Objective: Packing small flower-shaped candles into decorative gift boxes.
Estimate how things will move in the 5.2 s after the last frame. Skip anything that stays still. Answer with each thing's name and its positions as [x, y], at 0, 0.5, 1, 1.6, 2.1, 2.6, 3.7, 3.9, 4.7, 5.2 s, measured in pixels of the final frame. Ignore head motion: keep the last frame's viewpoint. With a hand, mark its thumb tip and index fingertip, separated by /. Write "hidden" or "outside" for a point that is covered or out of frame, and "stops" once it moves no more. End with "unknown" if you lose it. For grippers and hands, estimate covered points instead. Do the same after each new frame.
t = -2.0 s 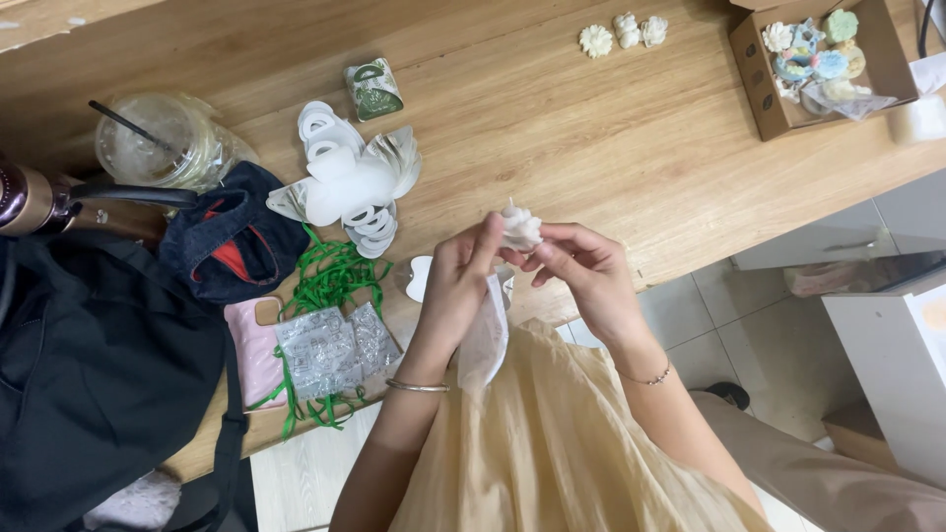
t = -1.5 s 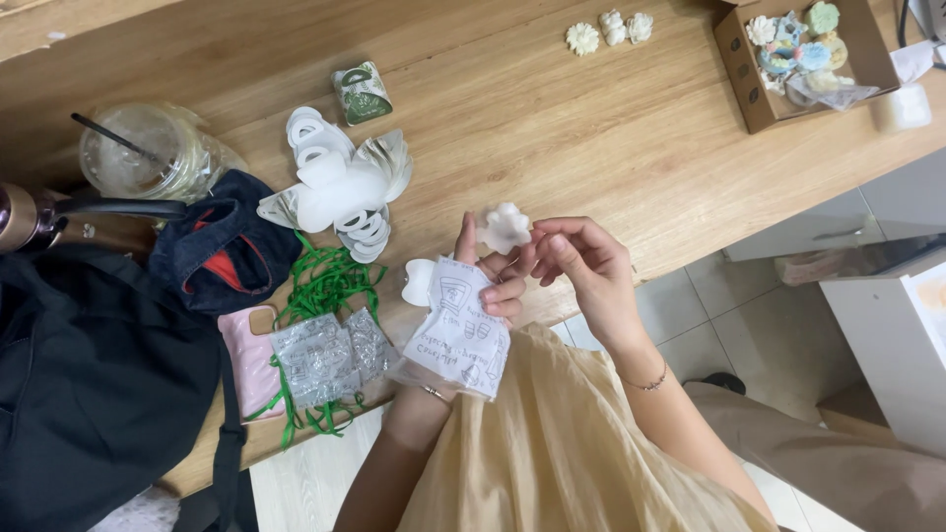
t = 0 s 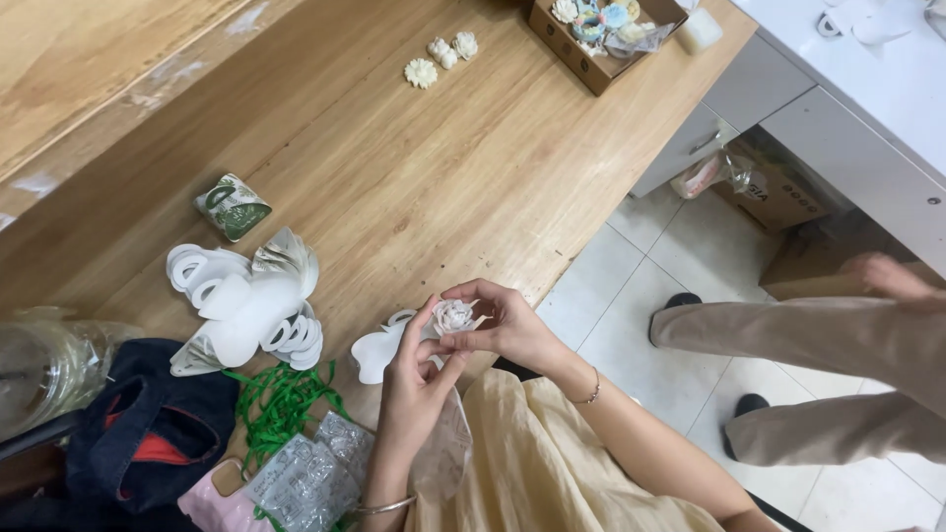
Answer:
pale pink rose candle: [455, 318] [538, 168] [540, 57] [494, 61] [478, 37] stops
clear bag with printed paper: [442, 443] [459, 392] [487, 342] [509, 332] [494, 217] [469, 247] [391, 367] [391, 370] [404, 387] [389, 398]
left hand: [464, 356]/[431, 299] [449, 290]/[433, 273] [502, 250]/[458, 260] [513, 244]/[498, 252] [510, 155]/[498, 174] [459, 239]/[445, 248] [342, 440]/[286, 436] [339, 462]/[308, 444] [339, 455]/[337, 458] [316, 483]/[320, 495]
right hand: [450, 341]/[447, 299] [534, 190]/[535, 155] [537, 68]/[540, 55] [497, 76]/[500, 42] [543, 154]/[524, 149] [493, 179]/[496, 186] [372, 396]/[337, 369] [373, 392]/[346, 374] [357, 405]/[362, 393] [359, 369]/[375, 372]

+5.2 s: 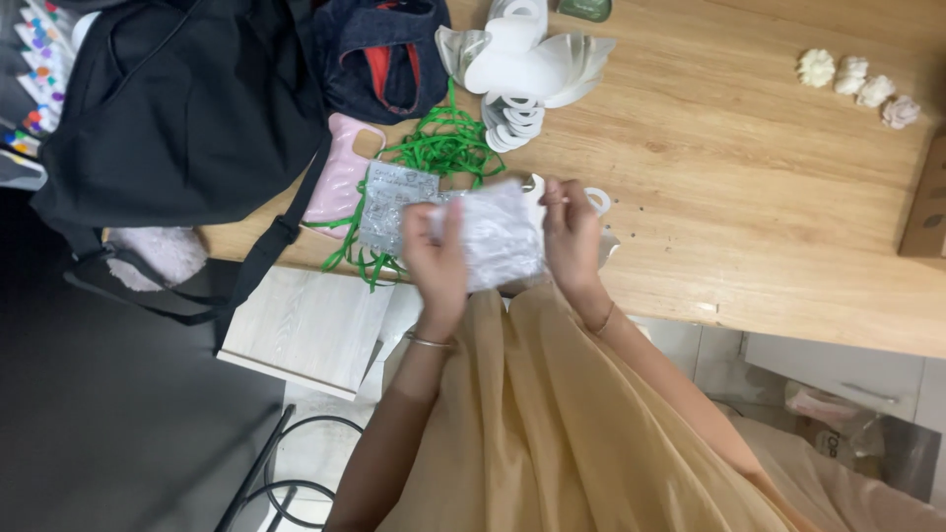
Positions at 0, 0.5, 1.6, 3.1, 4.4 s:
clear bag with printed paper: [492, 236] [401, 213] [373, 212] stops
unfolded white paper gift box: [596, 214] [563, 224] [495, 62] [525, 64] [525, 64]
green leaf-patterned gift box: [585, 7] [585, 7] hidden [610, 214] [624, 229]
left hand: [451, 206]/[438, 216] [414, 182]/[370, 146] [478, 120]/[471, 73] [596, 212]/[590, 208] [621, 223]/[613, 222]
right hand: [554, 185]/[552, 202] [599, 245]/[611, 214] [540, 60]/[537, 50] [630, 218]/[632, 210] [640, 235]/[636, 230]

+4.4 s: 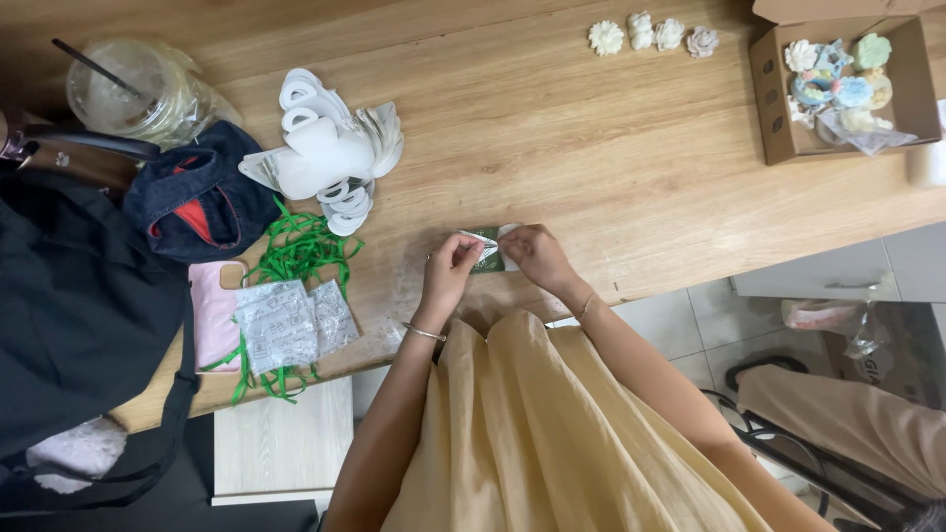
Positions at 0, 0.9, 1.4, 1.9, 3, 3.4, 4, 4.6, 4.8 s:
green leaf-patterned gift box: [488, 248] [480, 244] [474, 253] [451, 252] [421, 238] stops
pale yellow flower candle: hidden hidden [483, 243] [499, 227] [534, 223] [527, 221] [505, 206] [513, 218] [533, 206]
clear bag with printed paper: hidden hidden [481, 240] [499, 230] [533, 223] [526, 219] [510, 209] [517, 226] [499, 218]
left hand: [480, 245]/[476, 246] [464, 258]/[447, 243] [438, 273]/[424, 260] [428, 271]/[407, 253] [519, 224]/[520, 213] [508, 220]/[513, 211] [493, 209]/[485, 201] [502, 218]/[490, 203] [484, 215]/[471, 205]
right hand: [510, 245]/[507, 242] [523, 246]/[511, 238] [509, 243]/[522, 247] [510, 232]/[521, 225] [564, 202]/[568, 202] [560, 195]/[571, 195] [563, 208]/[573, 214] [536, 227]/[524, 212] [549, 218]/[538, 207]

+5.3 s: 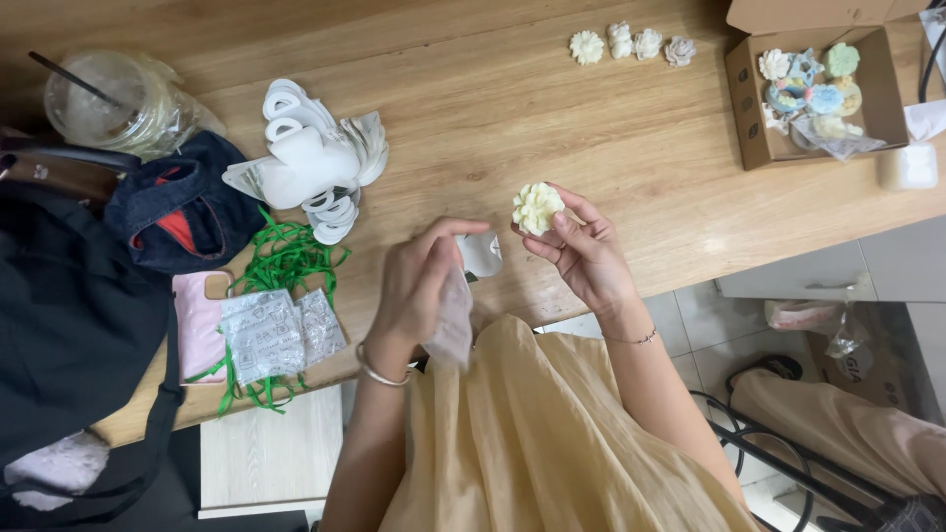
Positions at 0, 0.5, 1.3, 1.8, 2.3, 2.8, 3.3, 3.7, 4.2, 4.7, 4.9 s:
pale yellow flower candle: [537, 208] [515, 219] [516, 227] [517, 217] [514, 220] [512, 221] [499, 207] [482, 202] [501, 199] [517, 214] [528, 214]
clear bag with printed paper: [451, 313] [488, 307] [480, 292] [482, 293] [487, 298] [477, 293] [492, 306] [456, 289] [501, 300] [513, 298] [516, 299]
left hand: [447, 242]/[476, 226] [510, 238]/[517, 205] [539, 258]/[514, 199] [539, 242]/[503, 188] [541, 243]/[502, 195] [527, 249]/[494, 196] [497, 222]/[499, 208] [443, 199]/[497, 208] [505, 222]/[489, 193] [539, 241]/[493, 178] [549, 249]/[503, 185]
right hand: [559, 214]/[544, 186] [537, 224]/[523, 199] [526, 235]/[509, 203] [530, 240]/[504, 220] [551, 216]/[511, 213] [574, 208]/[537, 188] [579, 209]/[541, 185] [577, 214]/[546, 193] [552, 222]/[522, 195] [549, 231]/[536, 198] [562, 225]/[544, 198]

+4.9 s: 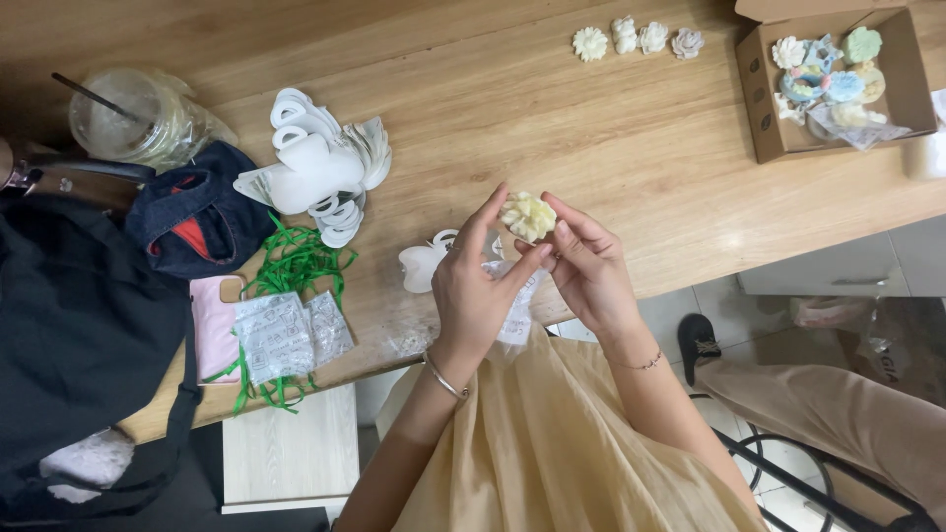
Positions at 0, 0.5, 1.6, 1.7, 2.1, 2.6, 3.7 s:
pale yellow flower candle: [528, 216] [585, 229] [610, 81] stops
clear bag with printed paper: [516, 301] [550, 340] [521, 349] [519, 344] [526, 228] [464, 242] [373, 311]
left hand: [549, 251]/[501, 187] [590, 287]/[567, 220] [490, 324]/[483, 325] [487, 321]/[476, 320] [489, 235]/[475, 239] [427, 272]/[426, 270] [322, 299]/[328, 306]
right hand: [564, 226]/[546, 198] [602, 228]/[585, 216] [627, 82]/[622, 77] [627, 87]/[623, 77] [625, 174]/[605, 150] [486, 279]/[475, 273] [396, 254]/[393, 274]

